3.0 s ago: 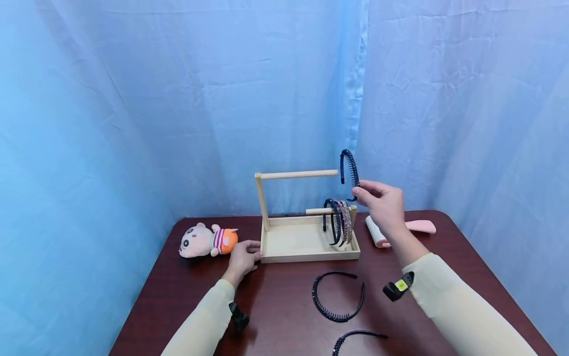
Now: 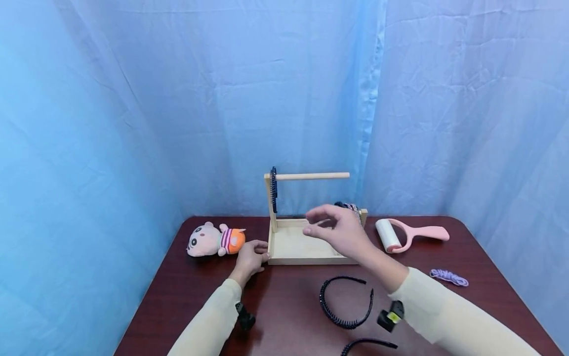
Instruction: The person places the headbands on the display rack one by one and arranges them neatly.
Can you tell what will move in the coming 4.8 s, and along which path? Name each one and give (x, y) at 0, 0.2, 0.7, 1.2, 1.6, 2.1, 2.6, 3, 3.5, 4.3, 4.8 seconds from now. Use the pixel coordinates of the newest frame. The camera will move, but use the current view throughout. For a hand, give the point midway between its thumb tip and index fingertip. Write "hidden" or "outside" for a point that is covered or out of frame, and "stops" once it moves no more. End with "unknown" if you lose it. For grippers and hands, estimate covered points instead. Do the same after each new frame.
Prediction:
black toothed headband: (325, 307) (325, 307) (325, 307) (325, 307) (325, 307) (325, 307) (326, 307) (325, 304) (331, 288) (349, 225) (374, 185)
right hand: (309, 223) (328, 245) (350, 287) (347, 309) (345, 315) (347, 324) (350, 328) (352, 326) (353, 304) (363, 258) (379, 211)

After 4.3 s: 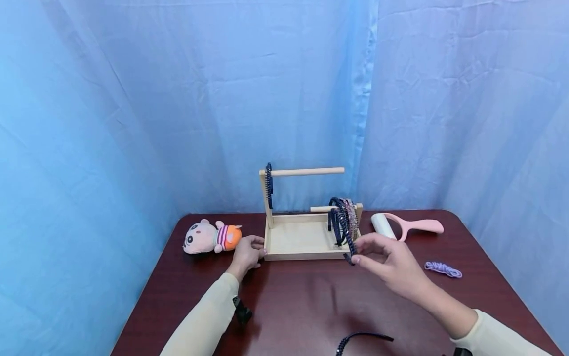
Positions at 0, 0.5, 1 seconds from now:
black toothed headband: (343, 220) (368, 179) (353, 164)
right hand: (358, 252) (373, 205) (357, 182)

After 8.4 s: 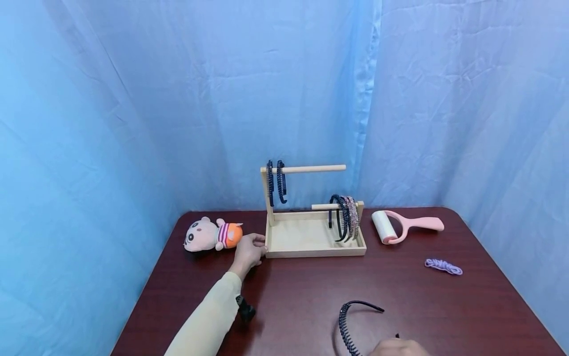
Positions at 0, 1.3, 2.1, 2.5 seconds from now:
black toothed headband: (343, 324) (376, 207) (358, 162) hidden
right hand: outside (385, 240) (360, 179) unknown

